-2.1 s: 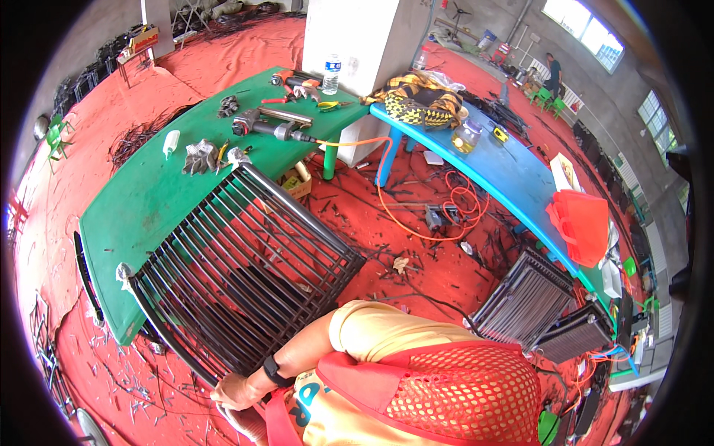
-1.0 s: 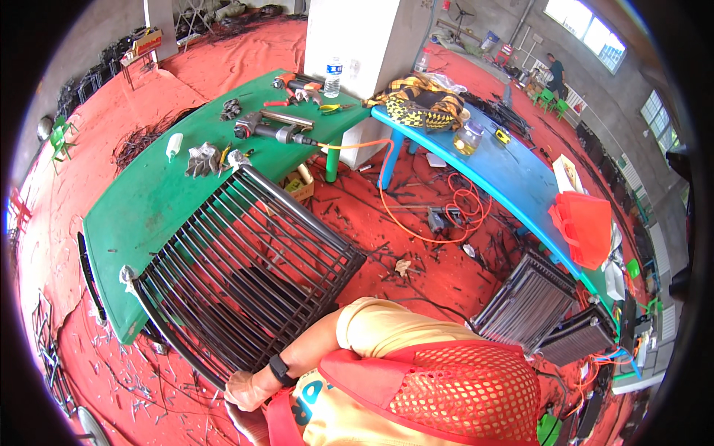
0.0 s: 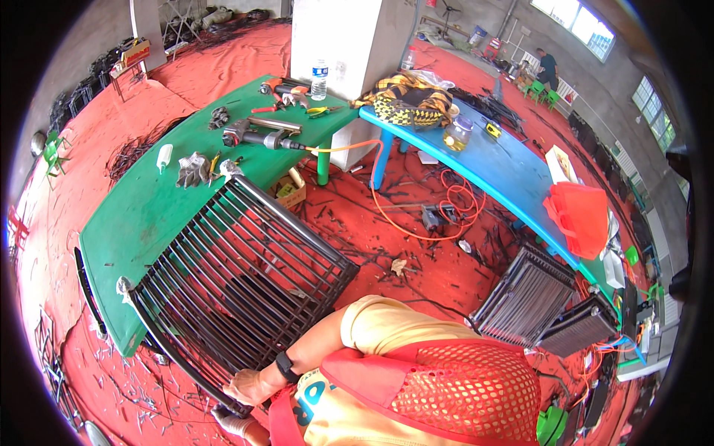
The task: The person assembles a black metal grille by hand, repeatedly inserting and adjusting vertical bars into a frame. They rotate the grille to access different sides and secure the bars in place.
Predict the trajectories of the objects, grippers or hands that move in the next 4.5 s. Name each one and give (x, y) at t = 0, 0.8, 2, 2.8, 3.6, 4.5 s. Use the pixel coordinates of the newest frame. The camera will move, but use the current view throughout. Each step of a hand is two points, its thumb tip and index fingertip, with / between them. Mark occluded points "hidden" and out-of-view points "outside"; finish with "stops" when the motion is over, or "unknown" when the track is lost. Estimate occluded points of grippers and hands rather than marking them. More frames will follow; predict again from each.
left hand: (212, 405)/(217, 397) (201, 410)/(199, 409) (255, 341)/(256, 344) unknown
right hand: (240, 398)/(235, 391) (248, 355)/(247, 350) (295, 305)/(292, 288) (295, 305)/(293, 289) unknown

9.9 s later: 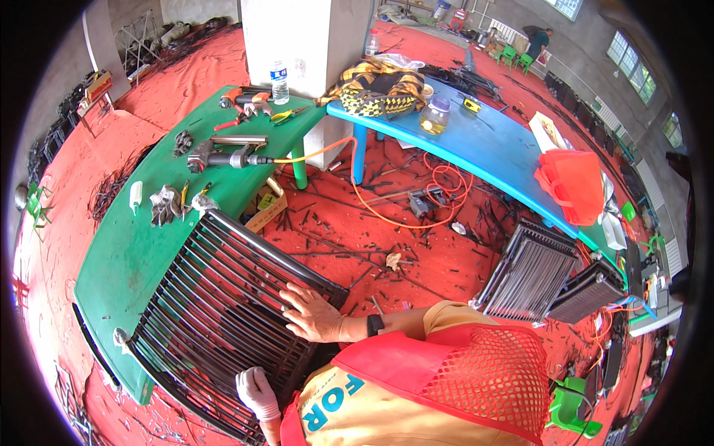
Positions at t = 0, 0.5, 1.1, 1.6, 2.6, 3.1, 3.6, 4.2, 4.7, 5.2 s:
right hand: (291, 326)/(286, 311) (291, 326)/(286, 311) (290, 327)/(286, 311) (290, 327)/(286, 311) (290, 326)/(286, 311) (290, 326)/(287, 312) (291, 327)/(287, 312) (296, 322)/(293, 309) (299, 320)/(295, 306) (301, 316)/(297, 305)

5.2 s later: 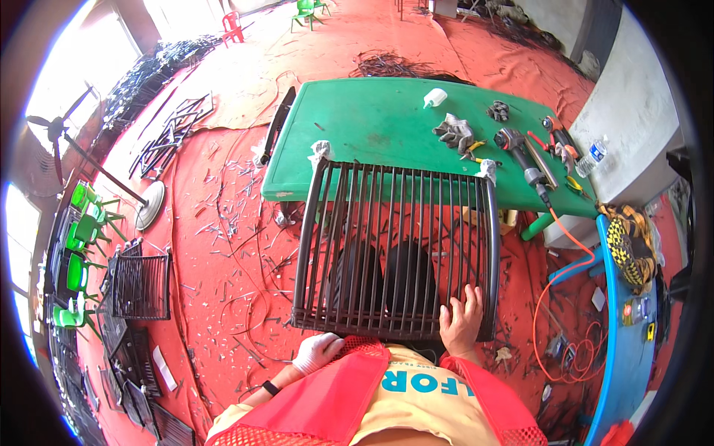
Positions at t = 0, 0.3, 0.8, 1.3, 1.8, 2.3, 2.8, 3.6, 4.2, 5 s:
black metal grille: (398, 248) (399, 246) (398, 245) (396, 246) (392, 256) (389, 252) (367, 224) (352, 216) (354, 217) (364, 216)
left hand: (342, 343)/(339, 341) (342, 342)/(340, 340) (327, 327)/(337, 341) (331, 325)/(337, 337) (332, 318)/(339, 340) (335, 304)/(341, 306) (332, 276)/(342, 291) (326, 268)/(338, 290) stops

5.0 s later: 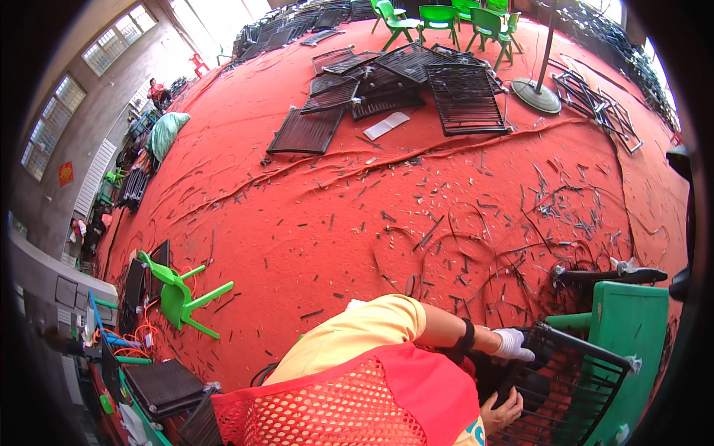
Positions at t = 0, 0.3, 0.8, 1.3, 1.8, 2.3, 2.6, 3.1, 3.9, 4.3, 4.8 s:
black metal grille: (567, 390) (564, 393) (562, 396) (538, 411) (538, 424) (524, 427) (526, 426) (524, 432) (524, 436) (524, 442) (522, 444)
left hand: (532, 356)/(508, 360) (533, 355)/(510, 359) (533, 356)/(508, 360) (503, 328)/(501, 333) (485, 358)/(523, 366) (478, 358)/(505, 366) (482, 361)/(500, 368) (485, 357)/(511, 363) outside outside outside
right hand: (496, 395)/(515, 388) (496, 395)/(514, 388) (496, 394)/(509, 386) (481, 420)/(500, 421) (455, 433)/(476, 445) (439, 431)/(479, 443) (441, 431)/(481, 440) outside outside outside outside

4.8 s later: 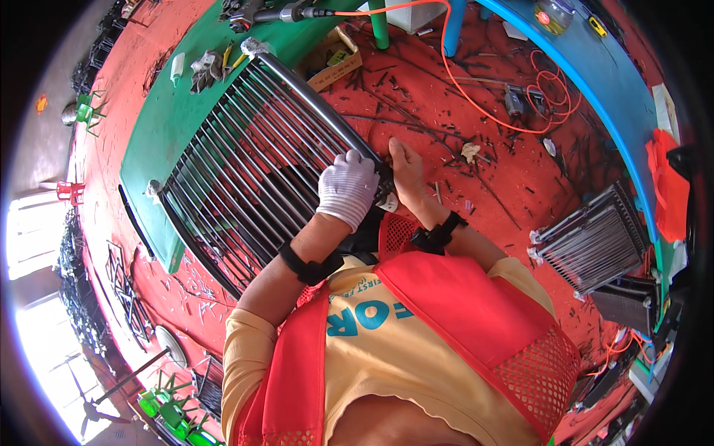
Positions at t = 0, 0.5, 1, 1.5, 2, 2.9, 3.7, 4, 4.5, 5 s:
left hand: (373, 177)/(366, 171) (369, 174)/(362, 172) (373, 175)/(368, 168) (373, 175)/(373, 166) (378, 178)/(376, 163) (386, 198)/(379, 171) (386, 191)/(379, 168) (385, 191)/(379, 167) (388, 194)/(382, 171) (385, 195)/(378, 165)
right hand: (394, 139)/(382, 154) (385, 142)/(376, 153) (388, 139)/(379, 157) (388, 140)/(377, 157) (385, 141)/(378, 159) (375, 154)/(384, 164) (377, 154)/(367, 168) (374, 154)/(363, 167) (377, 180)/(365, 187) (369, 180)/(359, 172)

